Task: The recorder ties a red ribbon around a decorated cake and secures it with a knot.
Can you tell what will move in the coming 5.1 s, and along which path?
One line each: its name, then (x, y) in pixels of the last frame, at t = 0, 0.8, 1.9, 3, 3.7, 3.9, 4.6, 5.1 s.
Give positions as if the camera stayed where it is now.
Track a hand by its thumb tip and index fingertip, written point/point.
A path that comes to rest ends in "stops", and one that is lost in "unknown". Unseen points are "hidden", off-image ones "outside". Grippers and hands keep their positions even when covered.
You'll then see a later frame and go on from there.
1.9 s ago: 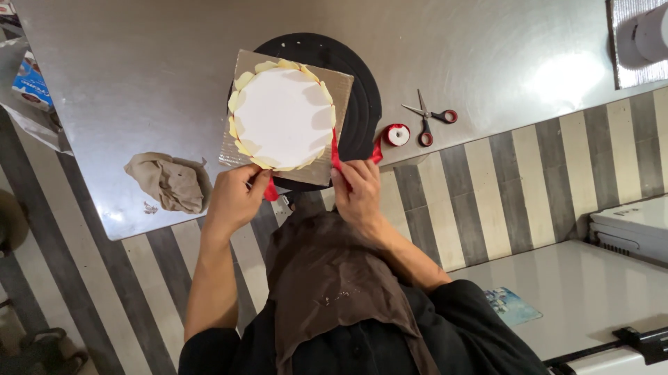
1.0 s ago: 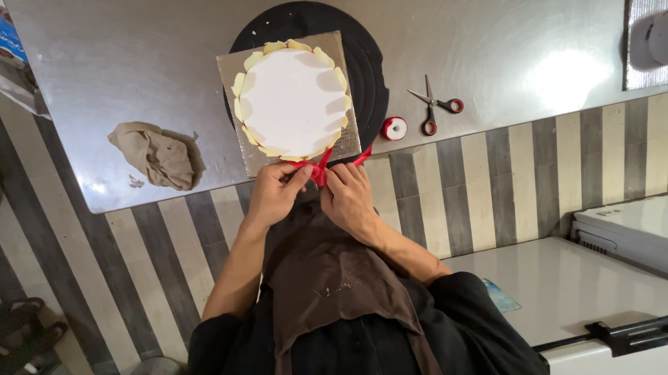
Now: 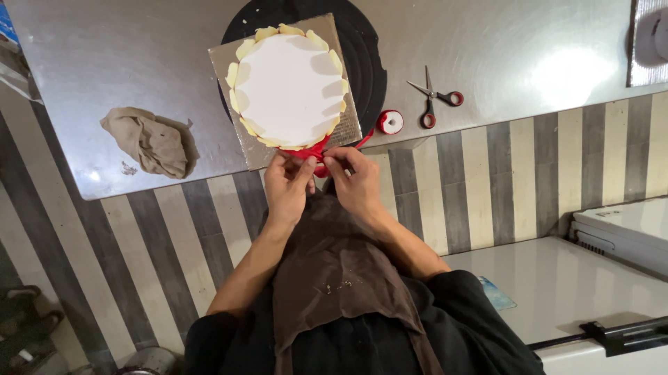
red satin ribbon: (314, 154) (310, 153) (314, 160) (301, 154) (287, 155) (284, 156) (279, 158) (287, 155)
left hand: (311, 157)/(307, 155) (309, 151)/(309, 161) (314, 165)/(302, 165) (301, 158)/(296, 152) (283, 155)/(277, 154) (281, 153)/(275, 145) (268, 153)/(265, 147) (281, 152)/(276, 152)
right hand: (328, 157)/(329, 153) (317, 149)/(322, 148) (323, 153)/(323, 153) (317, 152)/(313, 147) (301, 156)/(294, 156) (298, 163)/(292, 160) (302, 154)/(290, 154) (301, 151)/(301, 152)

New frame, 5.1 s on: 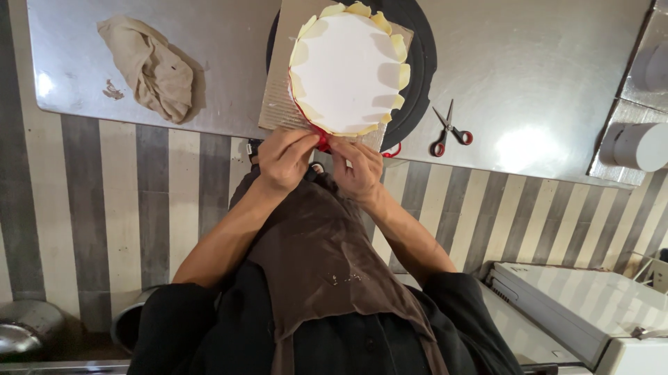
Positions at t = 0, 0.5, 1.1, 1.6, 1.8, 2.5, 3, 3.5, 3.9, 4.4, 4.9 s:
red satin ribbon: (322, 141) (335, 148) (334, 150) (336, 152) (336, 154) (341, 154) (340, 153) (336, 152) stops
left hand: (317, 135)/(315, 134) (320, 154)/(335, 136) (325, 148)/(331, 144) (328, 148)/(330, 141) (326, 148)/(331, 139) (327, 151)/(334, 140) (335, 145)/(331, 142) (325, 147)/(328, 143) (323, 154)/(327, 150) (330, 159)/(328, 159) (327, 149)/(329, 148)
right hand: (334, 141)/(338, 142) (341, 144)/(345, 144) (345, 145)/(351, 146) (348, 147)/(355, 147) (349, 146)/(354, 146) (350, 149)/(361, 148) (349, 151)/(363, 146) (354, 146)/(366, 146) (354, 149)/(358, 150) (354, 152)/(346, 150) (343, 148)/(346, 143)

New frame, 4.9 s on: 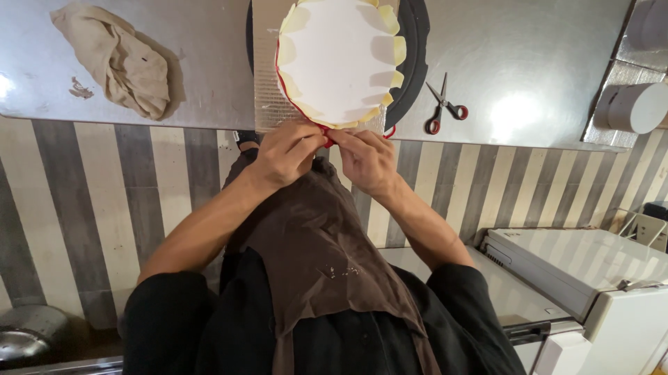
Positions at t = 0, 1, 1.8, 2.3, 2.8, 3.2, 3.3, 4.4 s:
scissors with red and black handles: (444, 104) (444, 104) (444, 104) (444, 104) (444, 104) (445, 104) (444, 109) (301, 160)
red satin ribbon: (327, 136) (336, 141) (337, 140) (336, 141) (323, 136) (310, 127) (307, 126) (275, 93)
left hand: (318, 138)/(321, 136) (327, 140)/(333, 132) (335, 138)/(335, 133) (327, 139)/(324, 146) (290, 136)/(276, 127) (312, 143)/(291, 124) (307, 139)/(288, 128) (259, 111)/(267, 122)
right hand: (336, 135)/(339, 131) (343, 135)/(365, 145) (338, 140)/(369, 137) (345, 134)/(363, 147) (424, 124)/(439, 118) (438, 123)/(458, 114) (441, 127)/(450, 128) (310, 179)/(300, 190)

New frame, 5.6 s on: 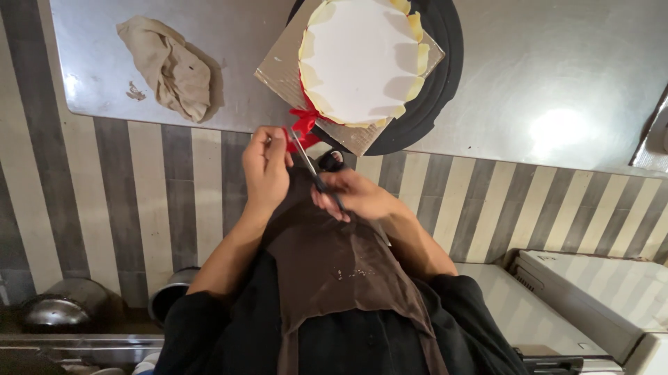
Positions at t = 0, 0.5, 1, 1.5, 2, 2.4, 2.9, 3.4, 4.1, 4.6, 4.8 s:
white cake with yellow petals on a square board: (361, 60) (361, 60) (361, 60) (361, 60) (361, 69) (419, 225) outside outside outside hidden hidden
scissors with red and black handles: (318, 179) (471, 126) stops
red satin ribbon: (304, 123) (300, 101) (300, 101) (300, 101) (287, 103) (350, 234) outside outside outside hidden hidden
left hand: (280, 133)/(287, 137) (259, 100)/(250, 82) (299, 103)/(276, 87) (209, 28)/(204, 3) (265, 66)/(261, 43) (345, 147)/(352, 138) (405, 300)/(398, 296) (405, 286)/(405, 280) (401, 286)/(405, 280) (387, 228)/(391, 220) (278, 83)/(272, 66)
right hand: (319, 203)/(319, 204) (458, 137)/(487, 135) (459, 142)/(482, 137) (375, 163)/(380, 160) (324, 153)/(337, 143) (357, 241)/(375, 230) outside outside outside (437, 305)/(440, 306) (476, 239)/(481, 239)

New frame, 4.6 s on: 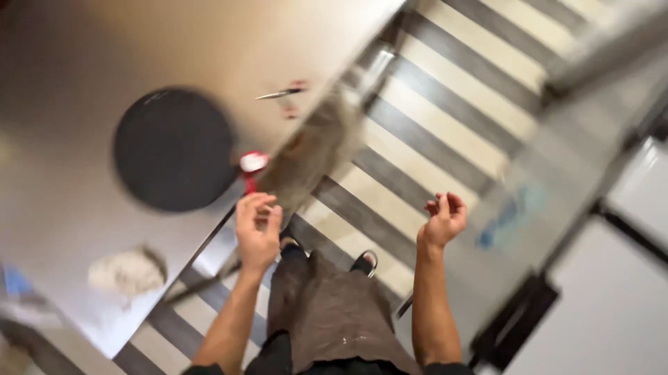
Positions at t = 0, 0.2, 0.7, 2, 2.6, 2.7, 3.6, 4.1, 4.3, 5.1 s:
white cake with yellow petals on a square board: hidden outside outside (168, 144) (176, 166) stops
red satin ribbon: (250, 184) (250, 184) (250, 184) (250, 184) (250, 184) (250, 184) (272, 108) (212, 133) (135, 146) (184, 118)
white spool of red ribbon: (253, 162) (253, 162) (253, 162) (253, 162) (253, 162) (270, 165) (261, 127) stops
left hand: (276, 206)/(273, 200) (143, 223)/(131, 221) outside (176, 204)/(161, 206) (232, 236)/(225, 242) (274, 214)/(257, 215) (282, 125)/(281, 127) (216, 205)/(208, 200) (83, 240)/(84, 231) (110, 209)/(110, 210)
right hand: (445, 198)/(449, 196) (345, 140)/(346, 136) (56, 151)/(51, 141) (221, 139)/(225, 129) (272, 158)/(274, 141) (273, 179)/(270, 151) (266, 110)/(263, 110) (243, 95)/(205, 93) (219, 81)/(181, 81) (243, 107)/(240, 108)

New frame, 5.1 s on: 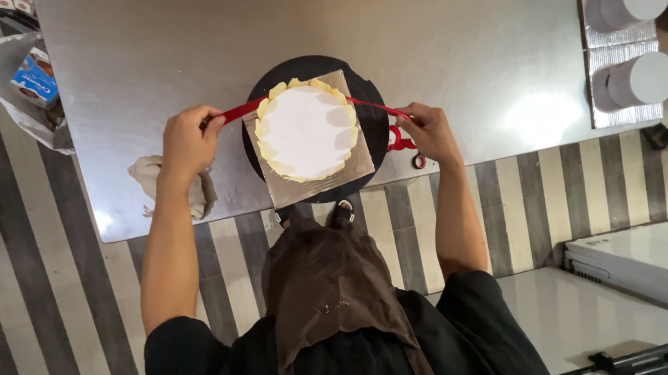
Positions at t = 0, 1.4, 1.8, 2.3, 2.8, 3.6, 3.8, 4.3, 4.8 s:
red satin ribbon: (360, 103) (348, 157) (349, 160) (340, 174) (338, 176) (327, 192) (330, 195) (327, 192) (326, 187)
left hand: (223, 117)/(220, 116) (277, 182)/(272, 184) (284, 188)/(279, 193) (302, 193)/(295, 193) (305, 196)/(301, 197) (328, 199)/(330, 199) (330, 199)/(332, 201) (322, 196)/(320, 195) (321, 185)/(320, 200)
right hand: (399, 121)/(395, 119) (345, 173)/(349, 171) (342, 175)/(345, 168) (338, 189)/(340, 187) (334, 191)/(338, 190) (329, 213)/(329, 209) (333, 214)/(340, 198) (337, 200)/(337, 197) (332, 191)/(334, 188)

